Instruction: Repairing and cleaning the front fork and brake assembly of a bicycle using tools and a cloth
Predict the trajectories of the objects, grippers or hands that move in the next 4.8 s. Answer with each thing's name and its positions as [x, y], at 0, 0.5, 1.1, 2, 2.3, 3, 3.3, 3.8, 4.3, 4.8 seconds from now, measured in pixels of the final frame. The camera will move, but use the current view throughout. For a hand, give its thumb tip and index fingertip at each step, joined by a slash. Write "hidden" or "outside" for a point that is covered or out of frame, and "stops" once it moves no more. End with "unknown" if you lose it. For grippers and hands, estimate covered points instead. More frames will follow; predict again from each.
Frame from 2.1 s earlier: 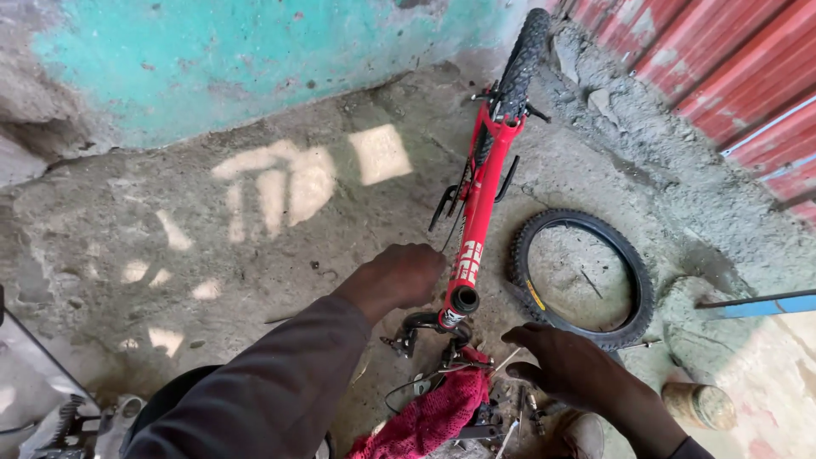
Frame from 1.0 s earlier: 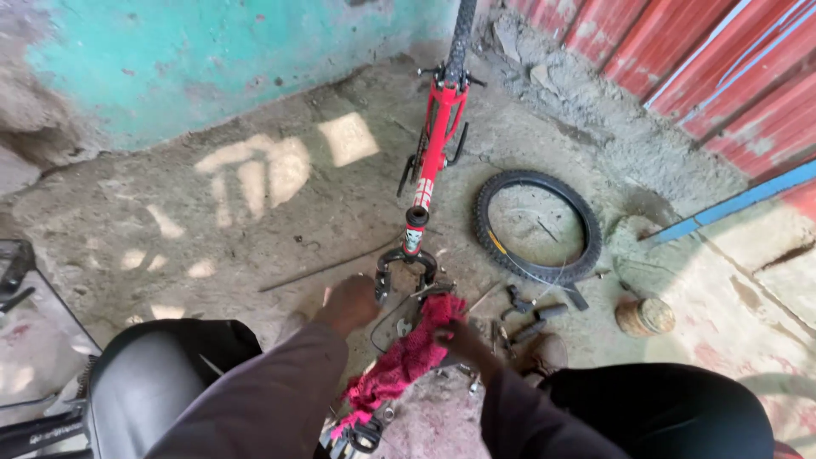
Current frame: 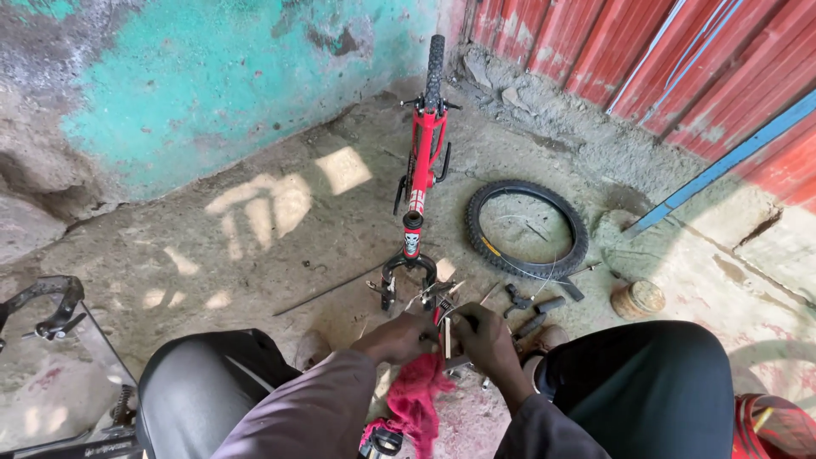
pink cloth: [416, 395] [419, 394] [406, 427] [413, 410] [413, 410] [413, 410] [408, 415] [408, 447] [438, 454] hidden
left hand: [437, 348]/[435, 347] [422, 335]/[414, 332] [414, 344]/[405, 335] [446, 297]/[439, 292] [442, 297]/[438, 296] [455, 256]/[451, 242] [406, 217]/[396, 204] [405, 253]/[393, 237] [400, 247]/[387, 230] [397, 237]/[379, 225]
right hand: [456, 326]/[448, 327] [420, 364]/[408, 362] [403, 437]/[391, 438] [446, 283]/[452, 293] [449, 289]/[450, 296] [475, 356]/[472, 361] [418, 382]/[417, 383] [389, 439]/[397, 447] [429, 362]/[431, 369] [453, 325]/[460, 332]

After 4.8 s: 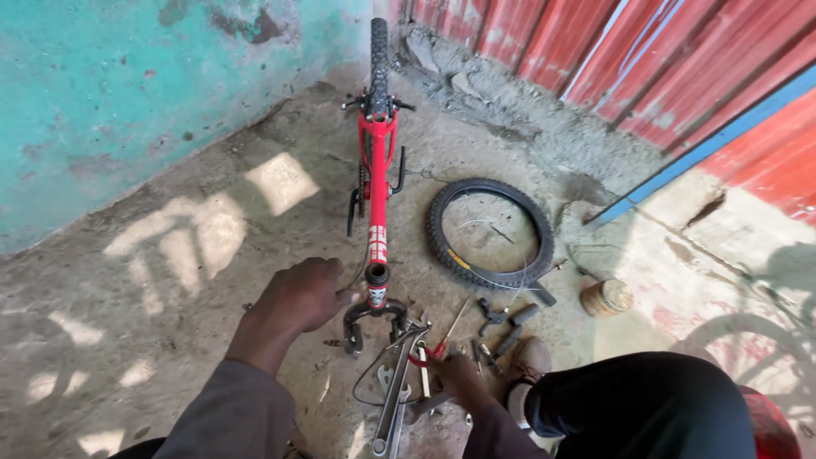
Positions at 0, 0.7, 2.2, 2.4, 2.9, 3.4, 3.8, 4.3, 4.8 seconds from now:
red-handled pliers: [422, 356] [438, 306] [451, 318] [451, 314] [455, 315] [455, 315] [454, 320] [464, 354] [441, 377]
left hand: [359, 298]/[334, 280] [443, 292]/[438, 312] [430, 335]/[418, 333] [429, 335]/[416, 333] [434, 335]/[409, 325] [441, 329]/[424, 328] [435, 331]/[418, 331] [431, 342]/[408, 326] [412, 383]/[390, 358]
right hand: [430, 361]/[439, 368] [434, 325]/[423, 295] [475, 319]/[481, 318] [472, 313]/[475, 310] [473, 322]/[475, 316] [465, 320]/[473, 318] [458, 329]/[456, 325] [447, 355]/[457, 367] [422, 318]/[435, 329]

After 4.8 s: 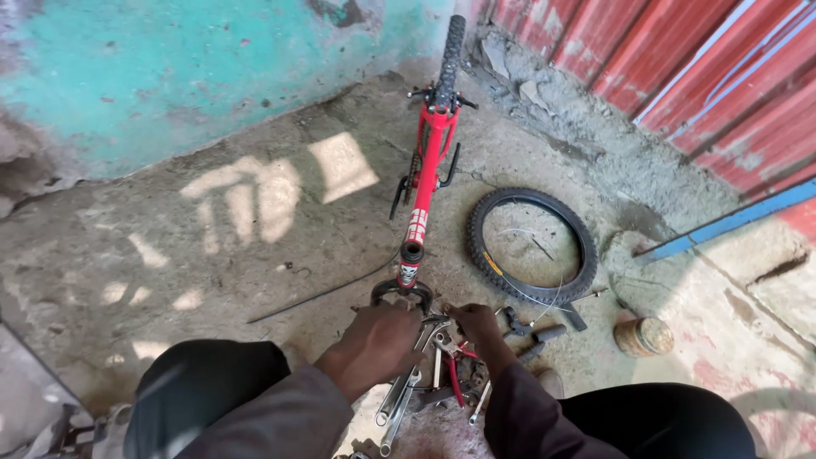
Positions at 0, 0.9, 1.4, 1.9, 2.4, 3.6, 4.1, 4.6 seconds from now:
left hand: [424, 355]/[408, 329] [423, 348]/[410, 327] [434, 320]/[435, 312] [444, 307]/[441, 308] [447, 313]/[443, 309] [444, 317]/[443, 315] stops
right hand: [446, 305]/[456, 319] [444, 322]/[446, 317] [456, 320]/[452, 327] [460, 307]/[461, 314] [459, 318]/[458, 322] [465, 315]/[456, 327] stops

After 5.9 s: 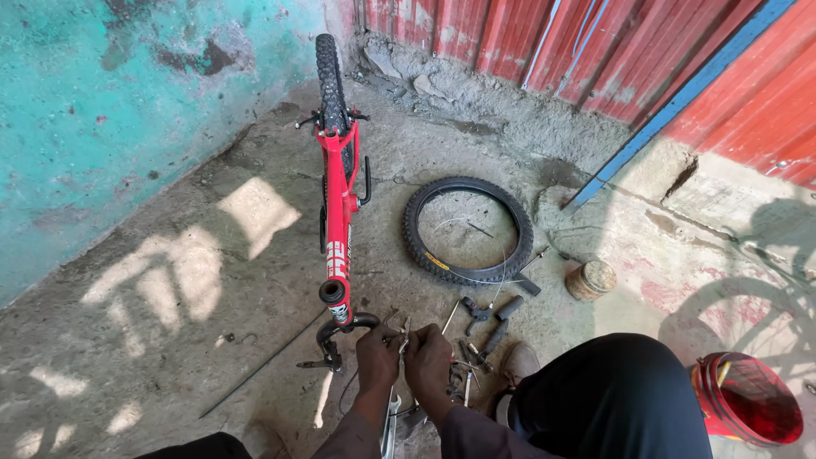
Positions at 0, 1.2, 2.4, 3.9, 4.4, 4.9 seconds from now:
short brake cable with black housing: [345, 388] [341, 395] [382, 348] [353, 351] [418, 387] [311, 372]
long steel wrench: hidden hidden [386, 394] [408, 370] [399, 317] [341, 324]
left hand: [399, 339]/[400, 338] [396, 340]/[396, 339] [367, 343]/[368, 346] [359, 350]/[364, 352] [407, 397]/[411, 398] [217, 297]/[217, 286]
right hand: [414, 333]/[418, 342] [414, 330]/[415, 340] [395, 326]/[404, 342] [422, 391]/[417, 423] [427, 365]/[429, 356] [372, 396]/[389, 432]

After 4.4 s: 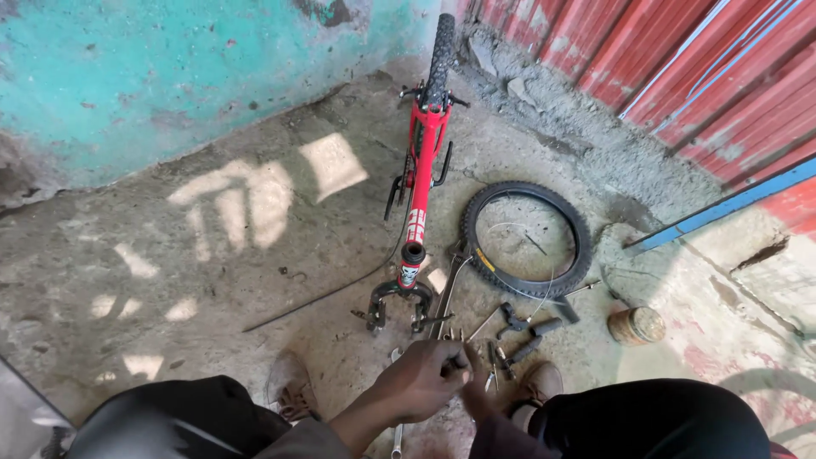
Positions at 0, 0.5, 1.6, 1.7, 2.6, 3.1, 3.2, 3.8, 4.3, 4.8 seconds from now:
short brake cable with black housing: [449, 367] [383, 318] [489, 312] [493, 309] [473, 308] [482, 325] [486, 324] [467, 335] [460, 340] [461, 317]
long steel wrench: [446, 298] [466, 281] stops
left hand: [465, 369]/[466, 371] [337, 225]/[343, 216] [484, 324]/[480, 317] [491, 321]/[489, 314] [482, 311]/[483, 318] [483, 319]/[468, 338] [486, 323]/[467, 346] [463, 334]/[447, 356] [473, 369]/[461, 346] [455, 315]/[449, 337]
right hand: [450, 352]/[454, 345] [419, 359]/[425, 396] [540, 291]/[540, 297] [536, 293]/[538, 300] [521, 300]/[513, 302] [507, 311]/[508, 326] [507, 318]/[502, 335] [478, 334]/[490, 355] [478, 346]/[472, 356] [484, 325]/[481, 344]

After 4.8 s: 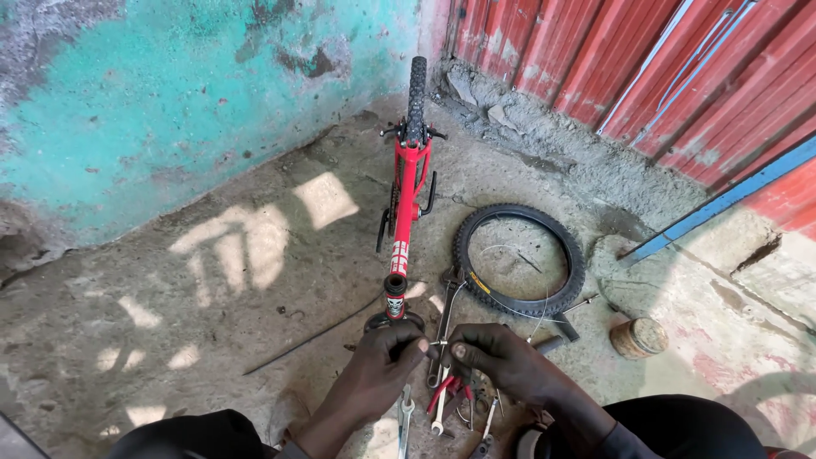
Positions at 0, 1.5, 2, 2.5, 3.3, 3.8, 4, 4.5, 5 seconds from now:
short brake cable with black housing: [433, 343] [441, 359] [456, 332] [456, 339] [442, 344] [441, 341] [439, 349] [440, 345] [444, 338]
left hand: [428, 341]/[424, 363] [439, 376]/[434, 382] [450, 334]/[453, 343] [453, 342]/[447, 356] [439, 362]/[439, 341] [438, 343]/[441, 344] [438, 351]/[442, 353] [439, 355]/[443, 342] [452, 346]/[446, 349]
right hand: [453, 348]/[455, 368] [453, 370]/[454, 377] [463, 338]/[469, 339] [464, 339]/[471, 352] [446, 349]/[461, 367] [458, 333]/[462, 361] [451, 350]/[458, 375] [451, 349]/[461, 367] [466, 327]/[473, 349]

